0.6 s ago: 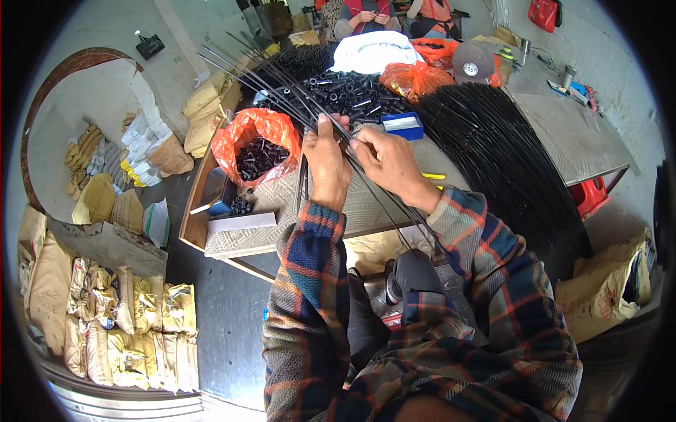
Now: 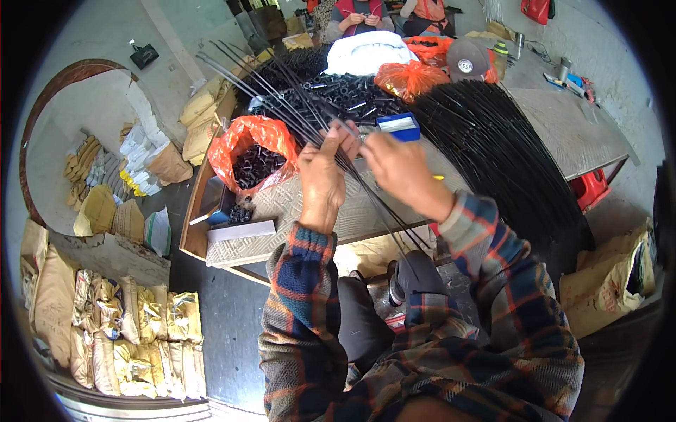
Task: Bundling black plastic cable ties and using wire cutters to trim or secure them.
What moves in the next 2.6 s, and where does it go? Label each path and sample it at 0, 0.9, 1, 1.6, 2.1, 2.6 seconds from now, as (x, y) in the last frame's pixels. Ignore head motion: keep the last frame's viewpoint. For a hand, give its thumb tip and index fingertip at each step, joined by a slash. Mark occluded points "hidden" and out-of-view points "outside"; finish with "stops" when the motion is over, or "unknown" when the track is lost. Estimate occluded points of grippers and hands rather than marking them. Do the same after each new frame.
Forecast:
bundle of long thin black rods: (330, 146) (345, 157) (351, 162) (325, 189) (317, 196) (321, 220)
left hand: (330, 128)/(342, 123) (338, 139)/(348, 126) (343, 143)/(351, 141) (321, 198)/(318, 178) (324, 194)/(317, 164) (311, 154)/(322, 137)
right hand: (366, 150)/(376, 149) (354, 180)/(347, 178) (360, 187)/(353, 188) (362, 228)/(344, 236) (353, 231)/(335, 238) (349, 260)/(344, 265)

